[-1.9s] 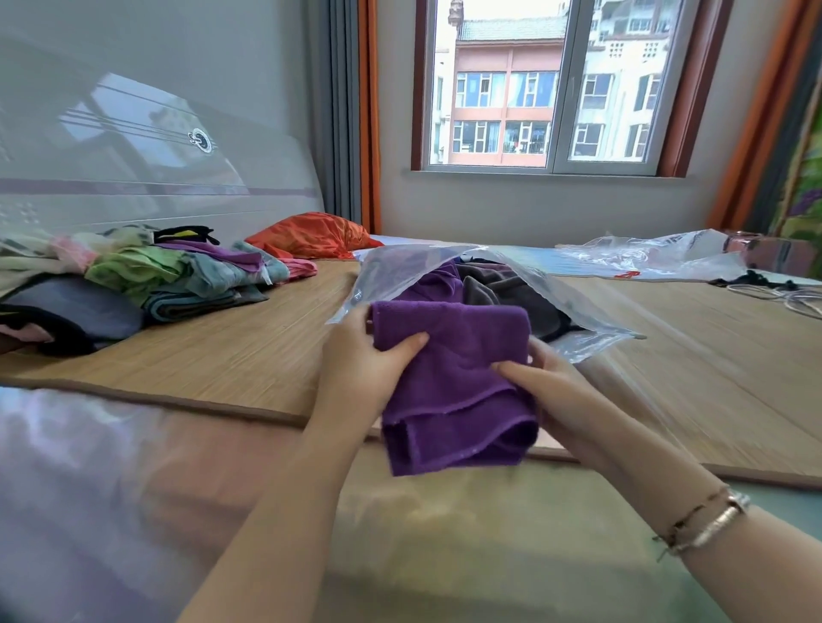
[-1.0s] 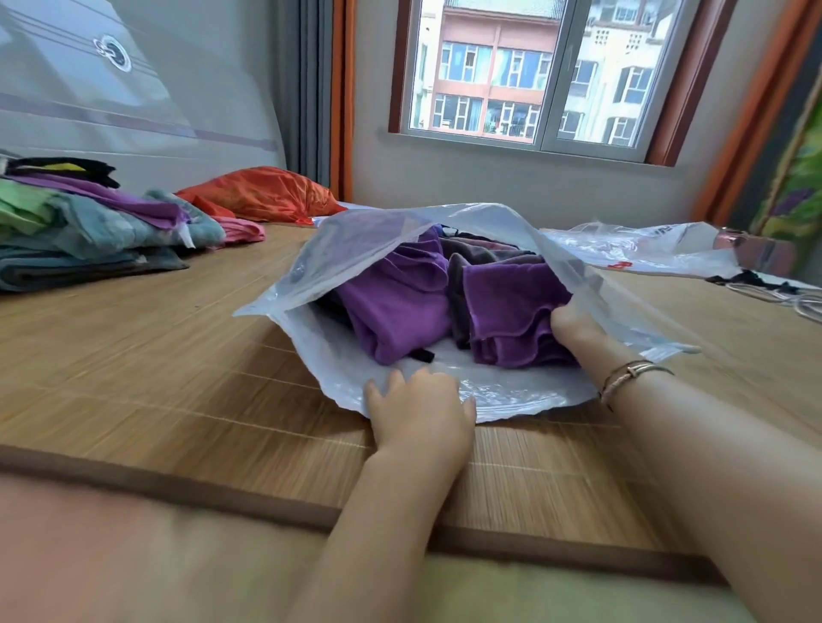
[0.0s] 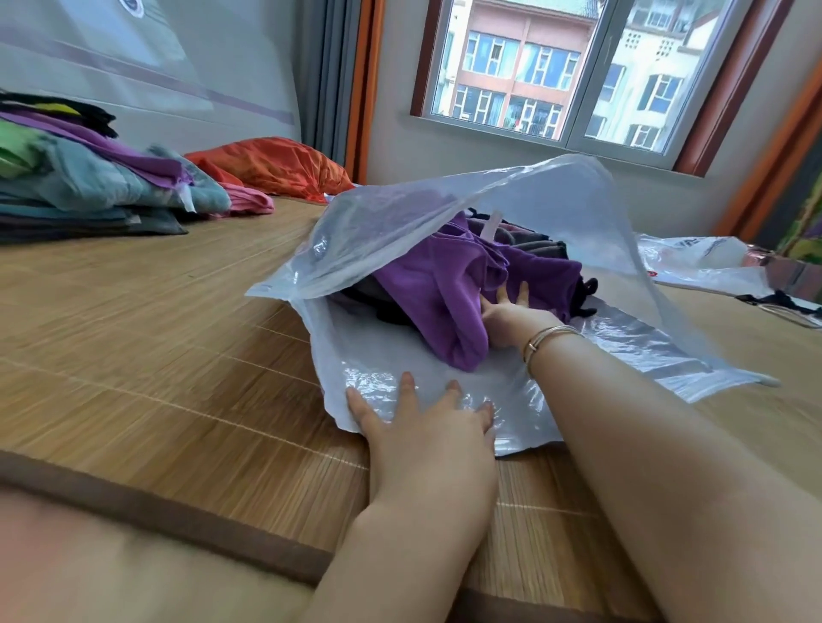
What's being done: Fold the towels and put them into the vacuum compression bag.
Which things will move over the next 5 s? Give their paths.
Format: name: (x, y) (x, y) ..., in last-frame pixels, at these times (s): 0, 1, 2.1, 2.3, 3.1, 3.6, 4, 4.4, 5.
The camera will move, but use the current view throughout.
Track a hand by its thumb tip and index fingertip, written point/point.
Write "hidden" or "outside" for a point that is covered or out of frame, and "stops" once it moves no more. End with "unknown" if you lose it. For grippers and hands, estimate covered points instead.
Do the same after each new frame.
dark purple towel: (539, 280) (524, 290) stops
purple towel: (441, 285) (425, 269) (407, 287) stops
gray and yellow towel: outside outside outside outside (57, 308) (286, 368) (372, 354) (461, 376) (452, 379)
clear vacuum compression bag: (495, 302) (481, 308) (473, 278) stops
left hand: (485, 412)/(491, 383) (395, 394)/(392, 402) outside outside outside (11, 376)/(29, 349) (366, 438)/(119, 206) (500, 456)/(384, 135) unknown
right hand: (453, 322)/(466, 286) (351, 281)/(351, 292) outside outside outside (154, 489)/(77, 502) (379, 540)/(527, 265) unknown

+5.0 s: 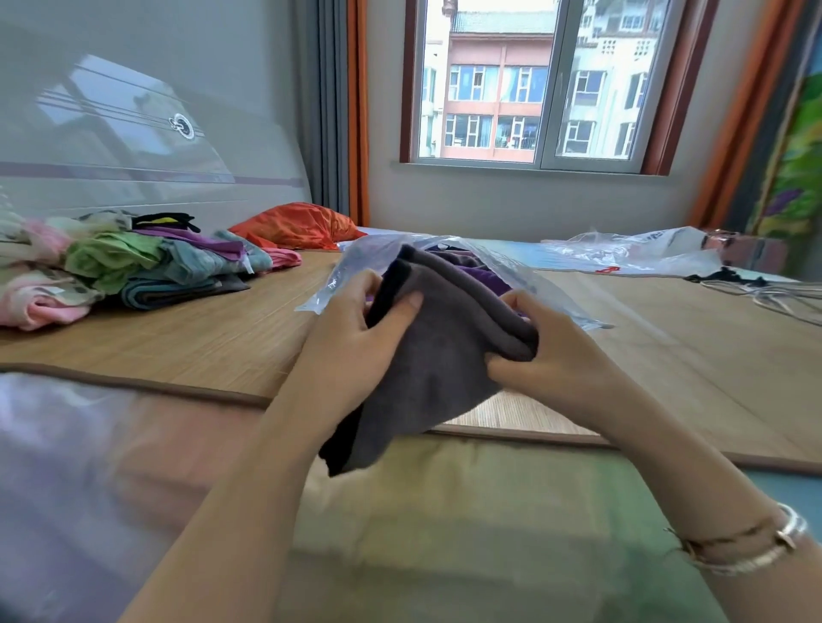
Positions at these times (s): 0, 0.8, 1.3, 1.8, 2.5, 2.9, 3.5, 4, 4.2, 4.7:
gray and yellow towel: (430, 353) (453, 311) (474, 312) (472, 309) (483, 301) (477, 291) (473, 287) (469, 286) stops
clear vacuum compression bag: (469, 270) (469, 270) (469, 270) (469, 270) (467, 312) (461, 311) (450, 310) (441, 305) stops
left hand: (430, 289)/(414, 299) (410, 332)/(380, 296) (419, 349)/(415, 317) (425, 362)/(430, 353) (425, 368)/(430, 360) (422, 366)/(430, 365) (442, 366)/(444, 350) (436, 359)/(439, 348) (408, 360)/(415, 342) (188, 373)/(205, 356)
right hand: (487, 356)/(483, 330) (464, 291)/(458, 284) (487, 299)/(506, 286) (435, 346)/(433, 317) (449, 345)/(470, 317) (442, 280)/(467, 288) (429, 319)/(441, 307) (444, 322)/(445, 310) (433, 337)/(430, 315) (256, 382)/(247, 359)

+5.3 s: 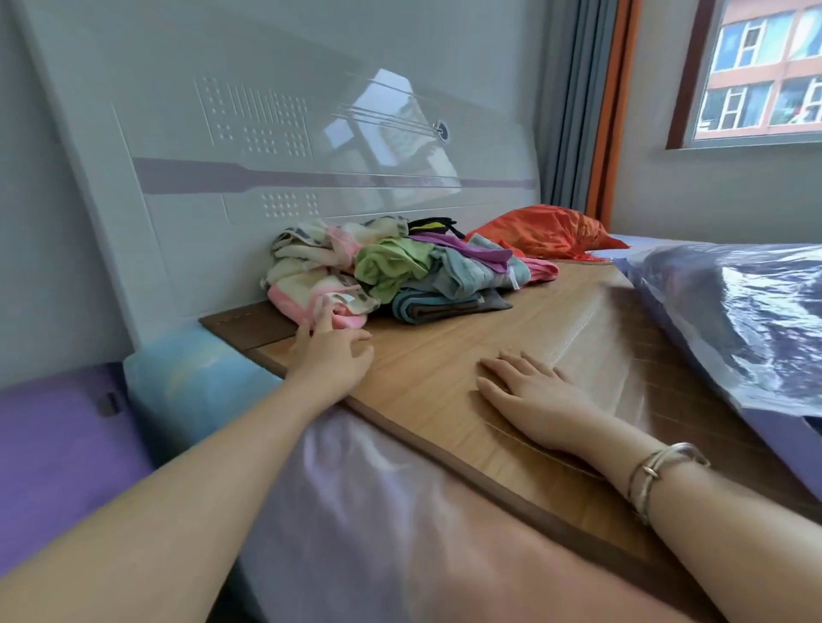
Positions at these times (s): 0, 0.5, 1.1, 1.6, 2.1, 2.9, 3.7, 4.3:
cream and pink towel: (319, 297) (361, 313) (595, 432) outside outside outside outside outside
left hand: (372, 347)/(370, 337) (397, 312)/(401, 333) outside unknown
right hand: (477, 376)/(478, 353) (485, 364)/(484, 352) outside unknown

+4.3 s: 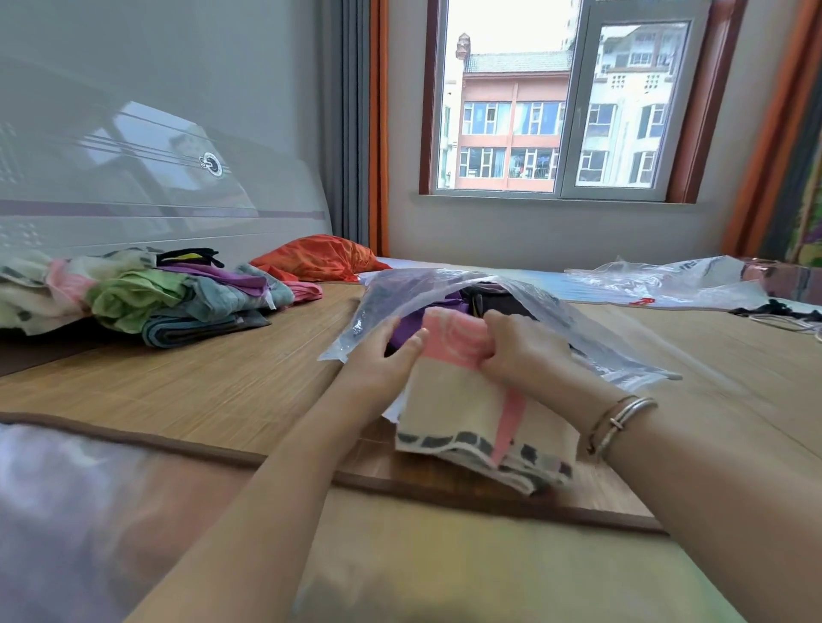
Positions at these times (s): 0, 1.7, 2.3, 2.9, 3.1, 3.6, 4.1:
cream and pink towel: (478, 401) (441, 326) (420, 321) stops
gray and yellow towel: (187, 257) (187, 257) (187, 257) (187, 257) (187, 257) (187, 257) (224, 277)
magenta towel: (221, 276) (221, 276) (221, 276) (221, 276) (221, 276) (221, 276) (246, 311)
stack of green and blue towels: (177, 306) (177, 306) (177, 306) (177, 306) (177, 306) (178, 312) (195, 354)
cream and pink towel: (54, 288) (54, 288) (54, 288) (54, 288) (54, 288) (54, 288) (23, 321)
clear vacuum compression bag: (495, 315) (472, 334) (496, 337) stops
left hand: (427, 327)/(412, 304) (350, 348)/(319, 313) (220, 419)/(186, 386) (118, 347)/(89, 310) (150, 341)/(125, 290) (174, 339)/(170, 334) (166, 381)/(163, 392)
right hand: (491, 355)/(492, 338) (378, 345)/(381, 318) (297, 407)/(308, 395) (206, 349)/(222, 311) (216, 336)/(201, 278) (215, 335)/(204, 313) (259, 393)/(243, 345)

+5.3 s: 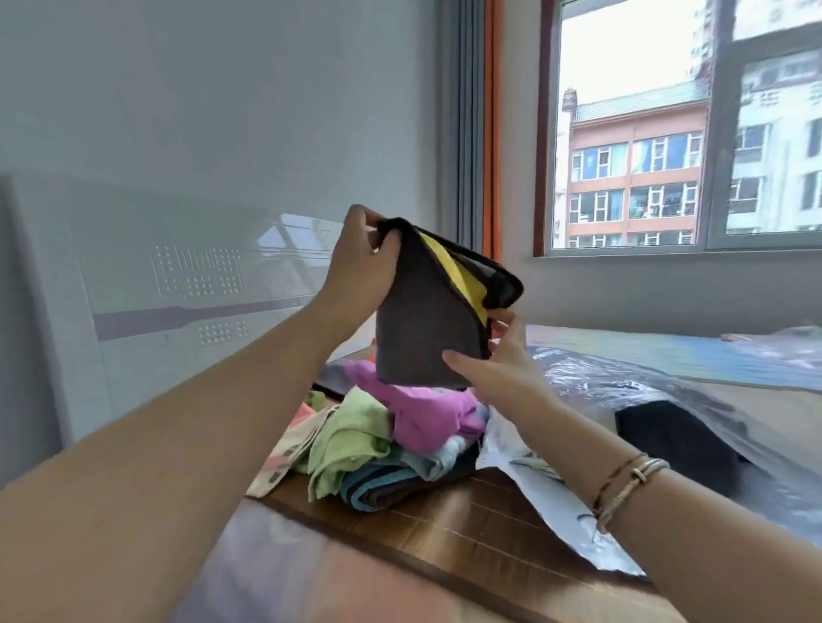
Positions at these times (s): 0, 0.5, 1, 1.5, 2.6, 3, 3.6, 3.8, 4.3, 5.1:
gray and yellow towel: (437, 308) (567, 494) outside outside outside (663, 563) (677, 477) (691, 482) (699, 455) (676, 426)
clear vacuum compression bag: (649, 443) (649, 443) (649, 443) (649, 443) (649, 443) (649, 443) (645, 473) (648, 470) (639, 467) (645, 463)
left hand: (393, 226)/(387, 226) (495, 332)/(483, 333) (633, 606)/(625, 558) (600, 581)/(582, 561) outside/(661, 538) (623, 498)/(598, 475) (636, 520)/(643, 496) (624, 538)/(615, 542) (633, 526)/(607, 511) (654, 551)/(621, 505)
right hand: (442, 350)/(482, 312) (638, 465)/(634, 495) (741, 594)/(762, 609) (740, 585)/(747, 575) outside/(767, 596) (700, 491)/(703, 488) (699, 476)/(736, 444) (671, 482)/(647, 445) (674, 426)/(675, 409) (611, 455)/(612, 412)

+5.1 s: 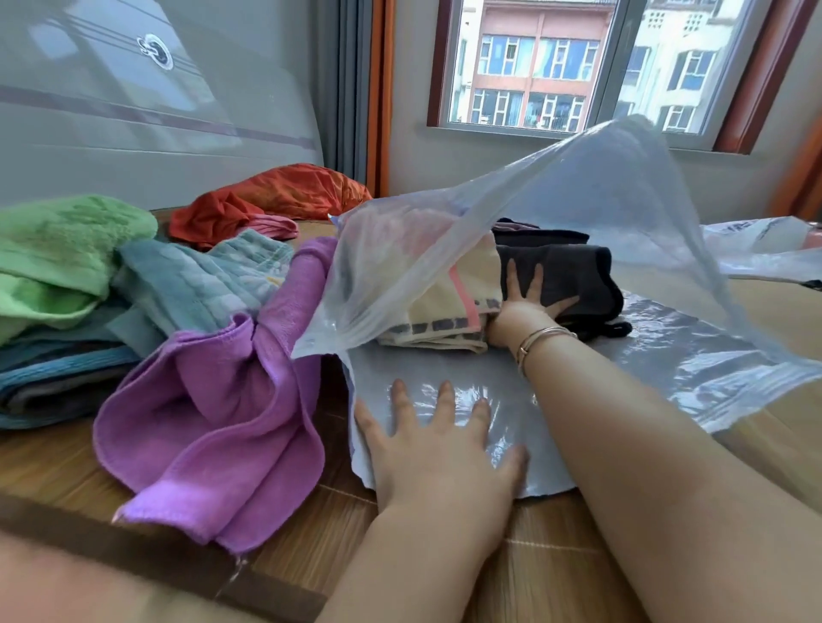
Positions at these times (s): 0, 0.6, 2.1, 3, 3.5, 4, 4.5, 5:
gray and yellow towel: (555, 285) (596, 305) stops
magenta towel: (221, 424) (221, 424) outside outside outside hidden hidden outside
clear vacuum compression bag: (527, 315) (589, 304) stops
left hand: (516, 433)/(483, 378) (469, 429)/(477, 412) outside (518, 395)/(428, 361) (703, 419)/(736, 404) unknown
right hand: (479, 323)/(487, 274) (507, 379)/(497, 336) (377, 557)/(408, 470) unknown

